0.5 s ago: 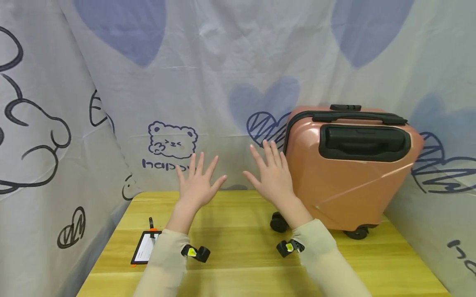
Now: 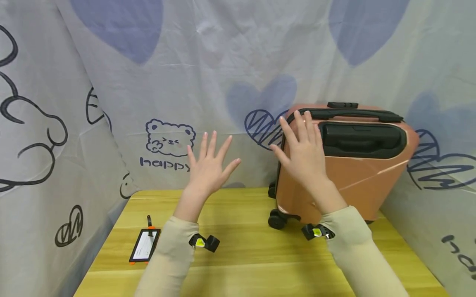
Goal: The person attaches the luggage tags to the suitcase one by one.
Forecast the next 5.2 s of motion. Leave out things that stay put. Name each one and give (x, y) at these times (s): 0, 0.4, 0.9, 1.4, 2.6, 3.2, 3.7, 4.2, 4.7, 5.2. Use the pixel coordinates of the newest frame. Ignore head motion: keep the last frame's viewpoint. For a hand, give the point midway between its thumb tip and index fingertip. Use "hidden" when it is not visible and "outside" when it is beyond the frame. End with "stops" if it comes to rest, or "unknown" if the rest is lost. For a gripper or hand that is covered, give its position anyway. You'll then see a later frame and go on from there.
rose-gold hard-shell suitcase: (344, 166) (344, 166) (344, 166) (342, 167) (327, 168) (311, 167) (297, 168) (274, 170) (255, 168) (250, 166)
left hand: (235, 148) (256, 141) (289, 146) (305, 147) (296, 155) (279, 153) (261, 151) (235, 149) (213, 145) (207, 146)
right hand: (273, 134) (306, 125) (350, 123) (391, 130) (372, 132) (350, 131) (334, 133) (309, 136) (285, 136) (281, 136)

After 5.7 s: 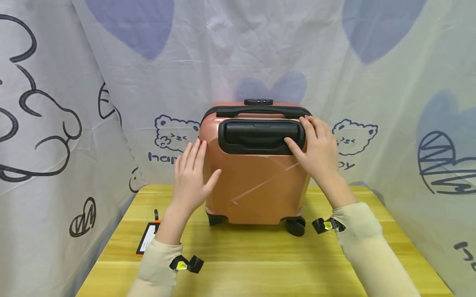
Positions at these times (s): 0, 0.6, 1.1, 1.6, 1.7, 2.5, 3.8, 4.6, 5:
black and orange luggage tag: (149, 238) (149, 238) (149, 238) (149, 238) (149, 238) (149, 238) (153, 237) (153, 236) (159, 226)
left hand: (213, 156) (195, 189) (168, 205) (156, 218) (155, 220) (160, 222) (162, 216) (162, 215) (167, 207)

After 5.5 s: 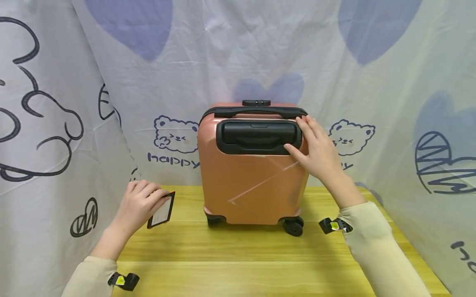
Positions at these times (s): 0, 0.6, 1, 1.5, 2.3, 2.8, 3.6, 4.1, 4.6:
black and orange luggage tag: (161, 210) (168, 187) (183, 170) (206, 148) (229, 124) (248, 123) (254, 124) (255, 133) (252, 142)
left hand: (171, 193) (174, 170) (188, 154) (206, 130) (215, 104) (239, 104) (254, 104) (257, 109) (252, 121)

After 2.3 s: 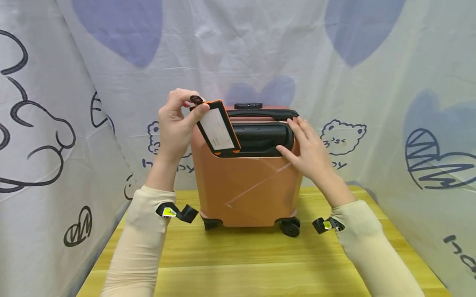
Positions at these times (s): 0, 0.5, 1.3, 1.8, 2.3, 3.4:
black and orange luggage tag: (217, 128) (237, 126) (243, 127) (246, 136) (244, 145) (240, 148)
left hand: (205, 108) (229, 108) (244, 108) (248, 112) (244, 124) (245, 125)
right hand: (280, 135) (280, 135) (280, 135) (280, 135) (280, 135) (277, 109)

